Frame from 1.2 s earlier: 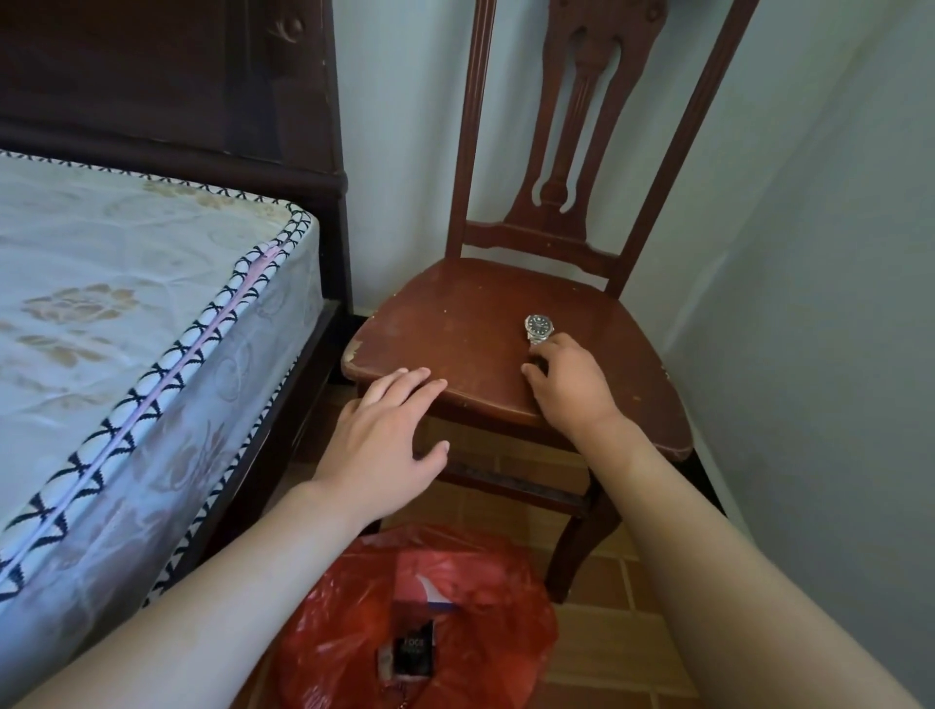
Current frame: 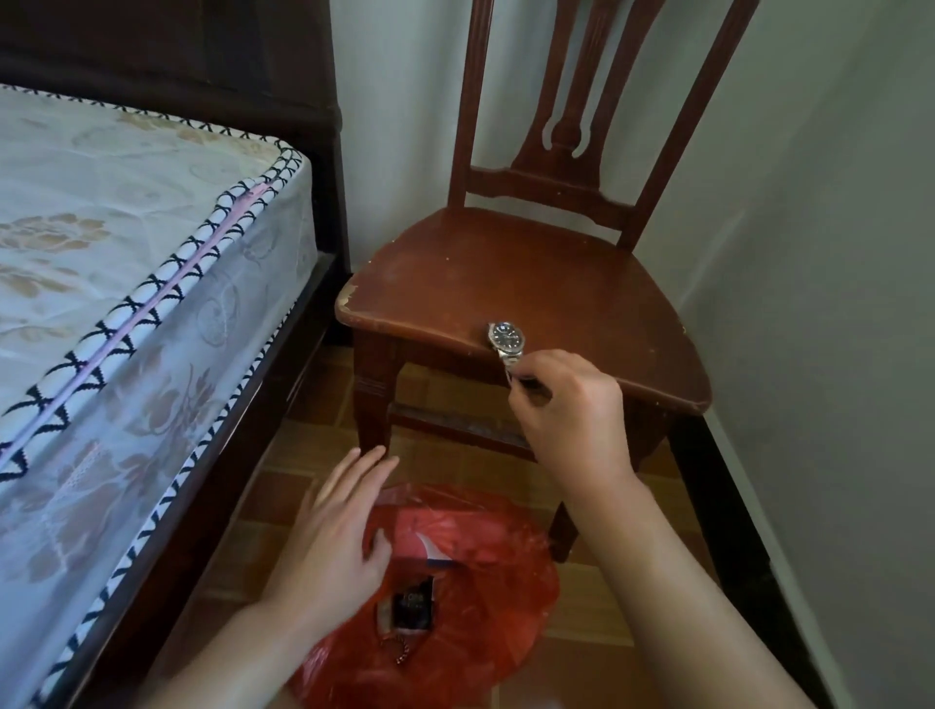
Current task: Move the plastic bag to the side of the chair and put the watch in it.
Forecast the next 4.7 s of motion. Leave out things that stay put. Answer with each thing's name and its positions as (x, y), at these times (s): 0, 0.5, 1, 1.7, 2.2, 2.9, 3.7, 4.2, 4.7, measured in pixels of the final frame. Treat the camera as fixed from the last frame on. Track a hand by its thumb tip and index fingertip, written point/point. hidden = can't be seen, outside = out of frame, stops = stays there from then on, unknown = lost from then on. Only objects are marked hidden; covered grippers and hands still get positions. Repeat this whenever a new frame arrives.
silver metal wristwatch: (505, 341) (468, 525) (437, 607) (444, 594) (444, 594) (444, 594) (449, 575) hidden hidden
red plastic bag with small items: (431, 602) (431, 602) (422, 614) (432, 606) (432, 597) (436, 606) (479, 517) hidden hidden
left hand: (385, 525)/(395, 451) (381, 567)/(397, 508) (367, 602)/(380, 549) (377, 599)/(389, 551) (378, 578)/(380, 513) (422, 558)/(418, 533) (394, 529)/(387, 526) unknown
right hand: (522, 382)/(515, 368) (497, 541)/(491, 529) (461, 629)/(458, 624) (475, 617)/(462, 595) (495, 595)/(533, 539) (535, 610)/(527, 599) (551, 561)/(553, 560) unknown

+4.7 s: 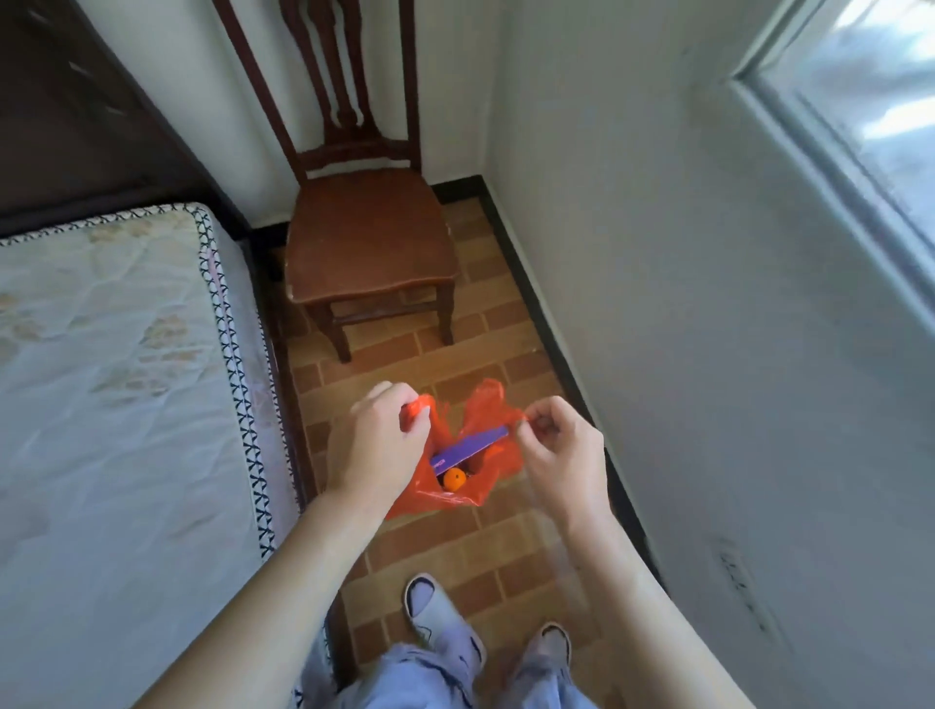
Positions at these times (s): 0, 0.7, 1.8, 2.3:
red plastic bag with small items: (459, 458) (713, 606) outside outside
left hand: (420, 407)/(416, 416) (673, 554)/(669, 560) (772, 683)/(765, 686) (756, 670)/(770, 670)
right hand: (525, 424)/(524, 429) (749, 653)/(761, 666) outside outside

